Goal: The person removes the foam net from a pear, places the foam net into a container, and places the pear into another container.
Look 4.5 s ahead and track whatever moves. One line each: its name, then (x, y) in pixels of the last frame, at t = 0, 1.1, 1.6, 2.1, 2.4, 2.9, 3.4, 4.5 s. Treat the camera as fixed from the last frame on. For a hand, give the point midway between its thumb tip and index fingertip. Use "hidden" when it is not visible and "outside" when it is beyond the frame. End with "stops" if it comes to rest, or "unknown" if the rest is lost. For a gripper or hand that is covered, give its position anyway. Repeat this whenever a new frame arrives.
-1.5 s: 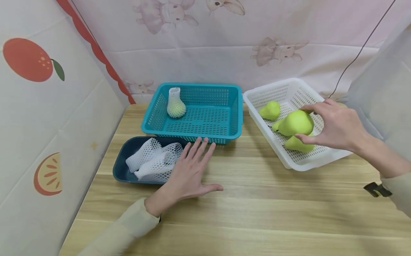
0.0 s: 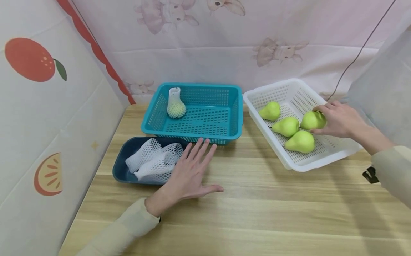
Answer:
green pear: (313, 121) (312, 131) stops
right hand: (309, 122) (308, 130) (301, 126) (287, 136) (276, 147) (265, 156) (262, 158) (260, 160)

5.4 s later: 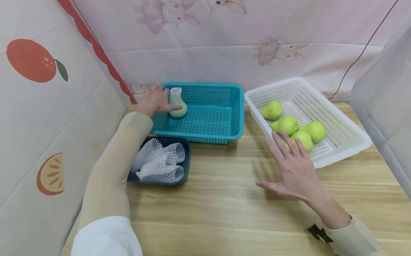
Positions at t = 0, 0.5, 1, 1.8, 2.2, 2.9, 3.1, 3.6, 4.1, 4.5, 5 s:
green pear: (178, 107) (178, 107) (182, 107) (186, 108) (186, 109) (187, 110) (188, 110) (189, 109) (189, 109) (192, 110) (198, 114)
white foam net: (177, 102) (177, 102) (183, 103) (188, 105) (189, 106) (190, 107) (190, 107) (192, 106) (192, 106) (195, 106) (201, 111)
left hand: (172, 100) (173, 102) (177, 105) (181, 110) (182, 110) (182, 111) (182, 111) (183, 111) (184, 111) (186, 112) (192, 117)

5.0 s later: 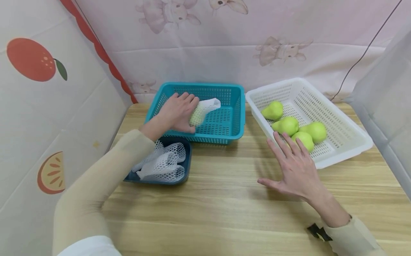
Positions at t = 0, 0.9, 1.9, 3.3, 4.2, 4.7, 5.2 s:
green pear: (199, 114) (215, 141) (228, 178) (228, 182) (228, 179) (231, 173) (237, 168)
white foam net: (202, 111) (217, 136) (230, 173) (228, 179) (228, 176) (231, 171) (234, 167)
left hand: (193, 117) (210, 140) (224, 175) (224, 179) (224, 177) (226, 172) (230, 169)
right hand: (260, 159) (260, 159) (261, 160) (259, 162) (258, 163) (254, 163) (247, 164)

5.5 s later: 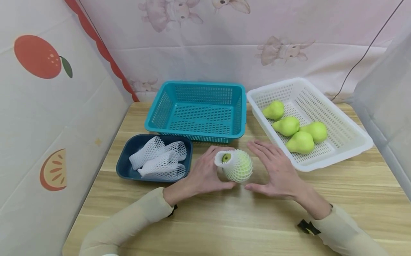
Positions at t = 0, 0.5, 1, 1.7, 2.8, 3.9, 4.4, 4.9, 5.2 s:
green pear: (238, 166) (241, 166) (246, 166) (247, 169) (242, 171) (238, 169) (238, 169) stops
white foam net: (235, 164) (238, 164) (241, 165) (241, 168) (239, 171) (235, 169) stops
left hand: (232, 167) (235, 167) (233, 167) (236, 167) (242, 167) (236, 169) stops
right hand: (244, 164) (238, 165) (244, 166) (245, 169) (237, 172) (246, 168) (243, 169) stops

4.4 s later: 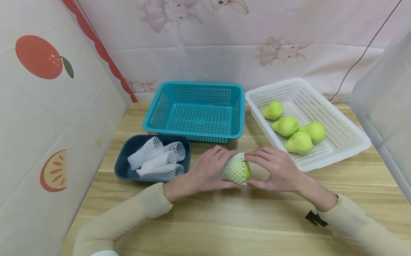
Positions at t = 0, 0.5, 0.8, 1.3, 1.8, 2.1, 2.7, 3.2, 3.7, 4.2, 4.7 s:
green pear: (237, 169) (239, 169) (240, 170) (244, 170) (251, 167) (256, 162) (271, 152) (275, 149) (286, 140) (298, 129) (305, 122)
white foam net: (234, 169) (235, 169) (235, 170) (235, 170) (225, 167) (211, 157) (163, 130) (143, 128) (139, 148) (136, 148) (134, 141)
left hand: (236, 170) (237, 169) (238, 169) (236, 170) (223, 166) (209, 157) (161, 131) (141, 129) (137, 138) (135, 135) (162, 139)
right hand: (242, 169) (239, 171) (241, 171) (244, 171) (251, 168) (258, 161) (271, 152) (278, 149) (290, 141) (300, 130) (306, 123)

